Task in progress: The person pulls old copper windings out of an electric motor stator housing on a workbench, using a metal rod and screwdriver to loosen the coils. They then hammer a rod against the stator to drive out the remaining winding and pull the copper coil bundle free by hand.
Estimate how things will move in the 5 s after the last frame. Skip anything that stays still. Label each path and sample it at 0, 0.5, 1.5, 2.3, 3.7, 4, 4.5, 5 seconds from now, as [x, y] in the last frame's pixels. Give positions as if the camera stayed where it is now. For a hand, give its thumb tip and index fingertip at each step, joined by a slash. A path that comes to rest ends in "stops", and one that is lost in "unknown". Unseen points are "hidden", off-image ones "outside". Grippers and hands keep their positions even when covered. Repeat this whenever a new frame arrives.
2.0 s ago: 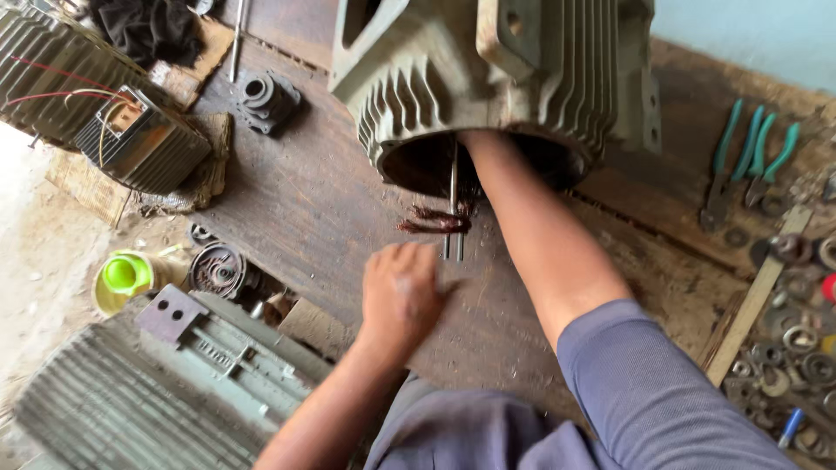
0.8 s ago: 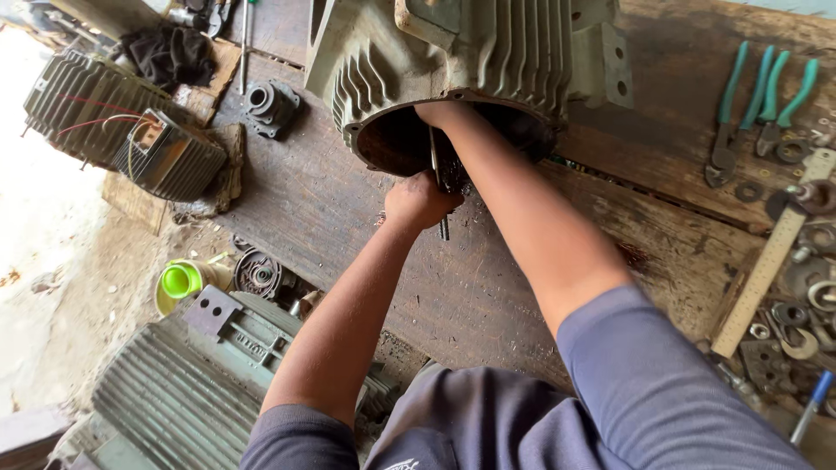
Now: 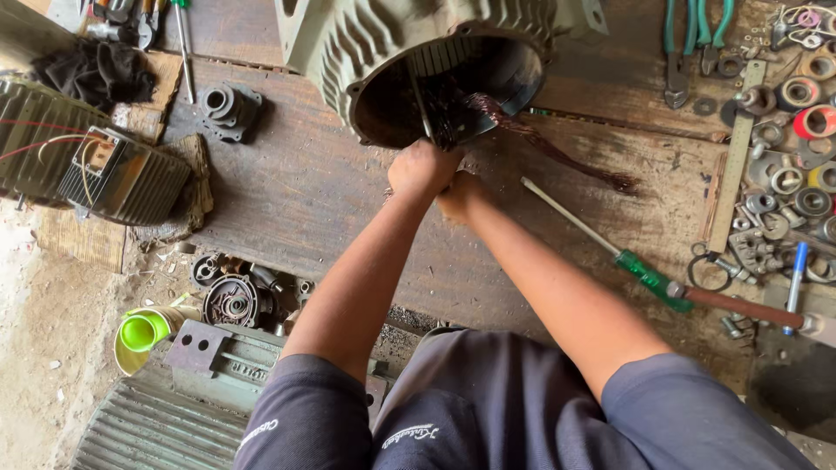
long steel rod: [421, 104] [420, 104] [436, 124] [432, 107] [431, 108] [431, 101] [433, 74] [417, 79]
coiled copper wire bundle: hidden hidden [458, 161] [449, 163] [444, 163] [433, 164] [421, 167] [433, 156]
left hand: [465, 150]/[430, 157] [463, 126]/[429, 158] [417, 129]/[450, 138] [427, 124]/[439, 151] [423, 131]/[426, 131] [438, 133]/[432, 134] [449, 95]/[440, 110] [442, 77]/[452, 91]
right hand: [431, 187]/[445, 197] [430, 185]/[447, 207] [453, 199]/[462, 209] [449, 180]/[444, 192] [465, 152]/[421, 160] [463, 147]/[407, 143] [446, 142]/[408, 172] [415, 154]/[417, 194]

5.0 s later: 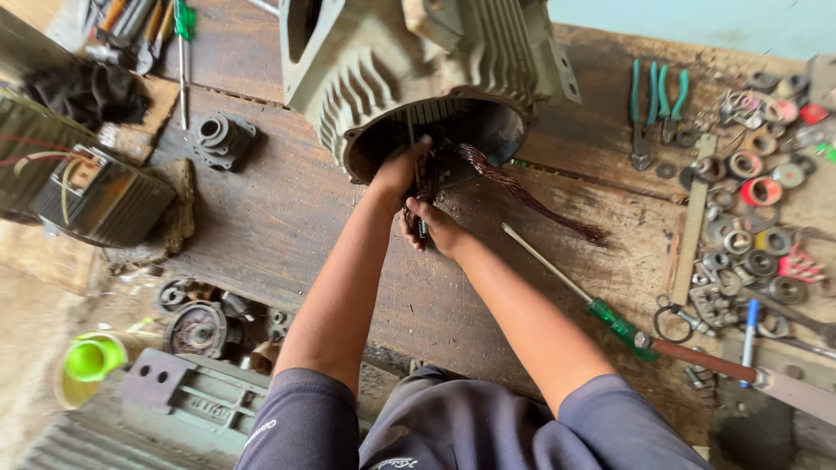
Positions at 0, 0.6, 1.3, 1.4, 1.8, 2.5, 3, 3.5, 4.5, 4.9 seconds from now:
long steel rod: [410, 128] [407, 144] [416, 146] [417, 145] [421, 145] [423, 136] [416, 136] [446, 188] [455, 220] [455, 215]
coiled copper wire bundle: [421, 198] [440, 198] [446, 214] [450, 215] [453, 210] [445, 205] [444, 224] [447, 199] [456, 206] [460, 205]
left hand: [433, 128]/[442, 141] [449, 157]/[431, 145] [456, 160]/[434, 146] [456, 159]/[433, 147] [457, 157]/[434, 143] [453, 148]/[440, 140] [449, 189]/[451, 178] [430, 163]/[444, 148] [447, 172]/[464, 154] [450, 169]/[467, 152]
right hand: [405, 197]/[404, 234] [401, 221]/[436, 240] [426, 212]/[424, 234] [428, 220]/[434, 238] [434, 231]/[471, 232] [424, 206]/[420, 225] [452, 198]/[431, 223] [438, 233]/[436, 221] [458, 229]/[483, 235] [461, 239]/[490, 235]

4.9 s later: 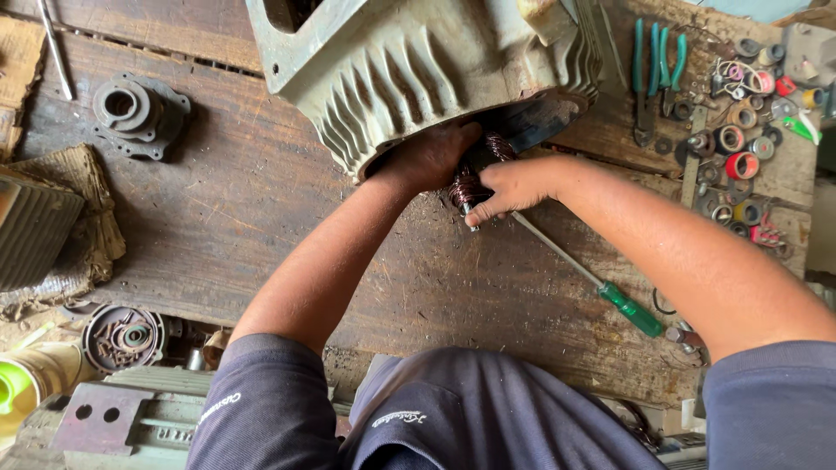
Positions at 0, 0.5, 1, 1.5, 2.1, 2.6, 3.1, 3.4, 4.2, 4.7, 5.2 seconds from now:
long steel rod: [466, 206] [452, 211] [435, 139] [423, 103] [416, 97] outside stops
coiled copper wire bundle: [464, 191] [446, 198] [444, 196] [444, 196] [444, 196] [444, 196] hidden hidden hidden hidden hidden
left hand: [458, 152]/[478, 132] [447, 138]/[452, 117] [441, 240]/[416, 217] [472, 171]/[419, 172] [473, 175]/[426, 171] [610, 378]/[607, 348] outside outside outside outside outside
right hand: [472, 232]/[495, 221] [474, 209]/[463, 202] [505, 251]/[500, 237] [546, 329]/[553, 292] [589, 321]/[608, 293] [718, 466]/[676, 379] outside outside outside outside outside

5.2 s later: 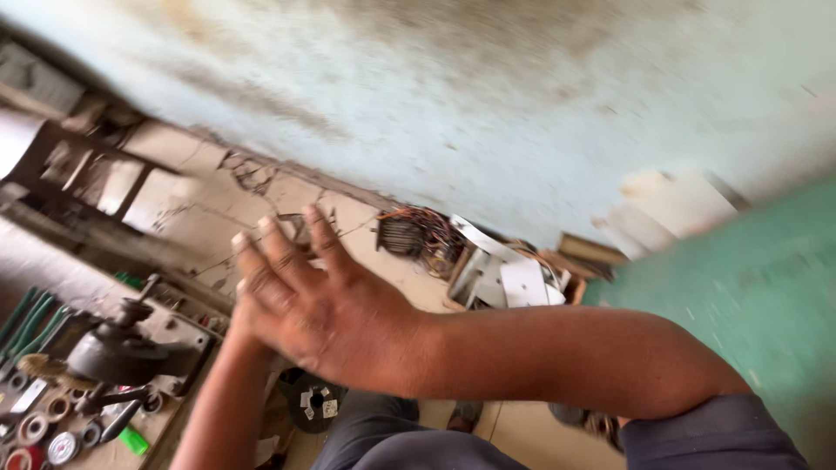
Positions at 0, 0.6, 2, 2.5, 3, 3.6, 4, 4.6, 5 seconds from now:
left hand: [273, 257]/[305, 236] [74, 118]/[77, 113] outside outside outside outside outside outside outside
right hand: [311, 311]/[276, 273] [96, 122]/[68, 73] outside outside outside outside outside outside outside

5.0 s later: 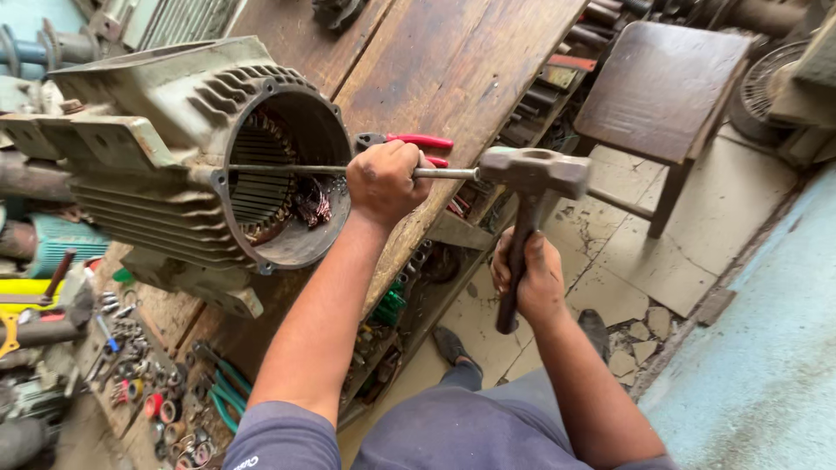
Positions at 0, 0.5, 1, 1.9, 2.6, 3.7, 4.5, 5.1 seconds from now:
long steel rod: [337, 170] [335, 173] [327, 179] [316, 174] [319, 175] [325, 180] [327, 180] [316, 185]
small sledgehammer: [529, 209] [651, 226] [544, 222] [683, 283] [663, 277] [679, 287] [534, 281] [492, 252]
left hand: [424, 154]/[410, 171] [415, 159]/[406, 174] [412, 173]/[403, 182] [396, 157]/[387, 168] [388, 152]/[387, 164] [395, 168]/[385, 183] [402, 175]/[392, 181] [392, 183]/[379, 192]
right hand: [558, 238]/[514, 247] [612, 255]/[570, 254] [522, 265]/[503, 276] [653, 297]/[634, 268] [614, 281]/[578, 268] [628, 304]/[585, 290] [538, 305]/[503, 285] [515, 284]/[482, 280]

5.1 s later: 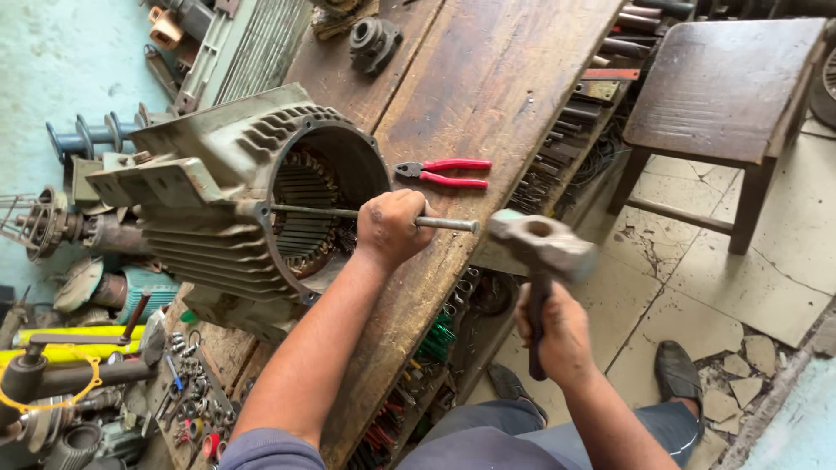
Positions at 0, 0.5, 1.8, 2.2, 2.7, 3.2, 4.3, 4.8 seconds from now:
small sledgehammer: [541, 272] [536, 283] [627, 273] [658, 299] [603, 281] [712, 316] [552, 265] [710, 298]
left hand: [429, 206]/[416, 216] [411, 202]/[397, 211] [413, 204]/[396, 216] [413, 205]/[396, 216] [425, 210]/[409, 218] [421, 200]/[405, 207] [414, 198]/[401, 203] [422, 206]/[411, 207]
right hand: [570, 304]/[532, 302] [560, 306]/[523, 306] [612, 324]/[573, 296] [626, 338]/[580, 308] [603, 319]/[552, 303] [623, 325]/[580, 305] [570, 281]/[547, 300] [693, 321]/[617, 306]

